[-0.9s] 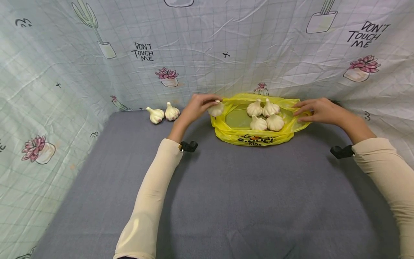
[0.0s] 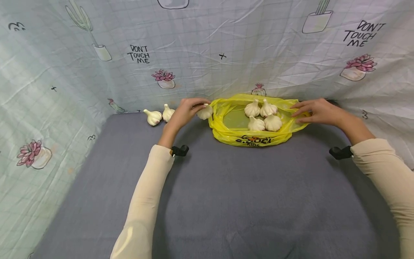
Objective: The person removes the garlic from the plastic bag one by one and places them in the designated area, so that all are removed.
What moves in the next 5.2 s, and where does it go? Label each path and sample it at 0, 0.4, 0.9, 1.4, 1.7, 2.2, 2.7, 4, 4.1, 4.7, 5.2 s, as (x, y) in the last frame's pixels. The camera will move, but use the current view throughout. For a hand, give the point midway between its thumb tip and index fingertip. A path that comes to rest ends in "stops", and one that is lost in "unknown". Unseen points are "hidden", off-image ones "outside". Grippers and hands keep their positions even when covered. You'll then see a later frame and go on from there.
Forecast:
white garlic bulb: (205, 112) (203, 113) (199, 114) (193, 114) (190, 114) (186, 114) stops
left hand: (207, 105) (205, 106) (201, 107) (194, 107) (190, 107) (187, 107) (185, 107) (184, 107) (184, 107) (185, 107) (189, 103)

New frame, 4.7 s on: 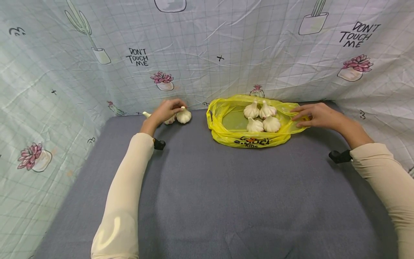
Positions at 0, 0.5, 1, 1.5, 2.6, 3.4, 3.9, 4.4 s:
left hand: (184, 109) (188, 105) (200, 105) (214, 105) (240, 109) (251, 118) (251, 120) (254, 120)

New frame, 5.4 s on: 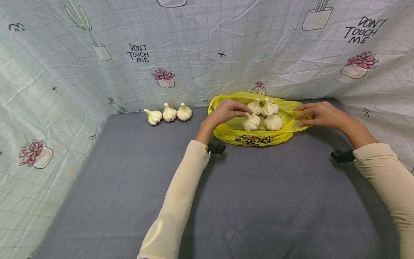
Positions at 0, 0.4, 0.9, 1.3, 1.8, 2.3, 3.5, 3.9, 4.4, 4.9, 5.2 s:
white garlic bulb: (252, 123) (249, 122) (246, 121) (245, 121) (241, 121) (234, 123) (209, 123) (202, 123) (192, 123) (180, 123) (173, 124)
left hand: (250, 114) (246, 113) (243, 114) (243, 115) (239, 114) (235, 115) (216, 112) (207, 114) (196, 115) (183, 115) (175, 115)

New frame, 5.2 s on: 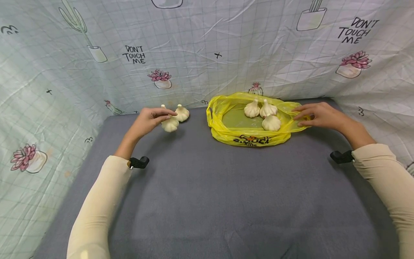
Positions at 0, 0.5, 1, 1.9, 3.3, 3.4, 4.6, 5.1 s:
white garlic bulb: (170, 124) (161, 126) (155, 125) (149, 125) (147, 130) stops
left hand: (172, 116) (162, 118) (155, 115) (147, 117) (143, 122) (143, 123) (164, 112) (195, 114)

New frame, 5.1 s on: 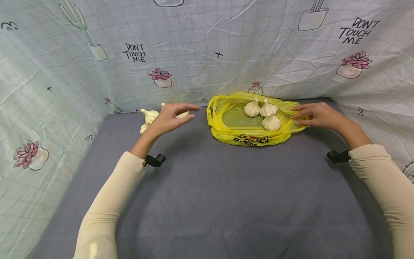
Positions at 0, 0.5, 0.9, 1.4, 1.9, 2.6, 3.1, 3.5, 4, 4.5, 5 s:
left hand: (195, 113) (215, 113) (233, 115) (244, 115) (246, 114) (252, 114) (252, 105) (255, 96) (258, 100) stops

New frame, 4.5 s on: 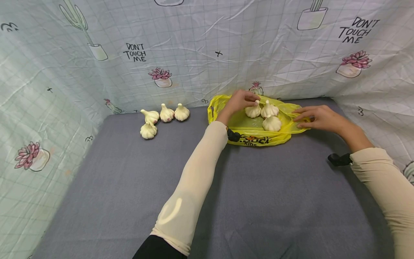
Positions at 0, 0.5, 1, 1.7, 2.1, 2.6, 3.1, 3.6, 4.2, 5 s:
white garlic bulb: (252, 110) (253, 111) (247, 110) (234, 110) (230, 111) (223, 113) (211, 114) (200, 119) (193, 120) (180, 122)
left hand: (259, 102) (258, 102) (250, 100) (235, 103) (233, 104) (225, 105) (214, 107) (202, 112) (194, 112) (180, 114)

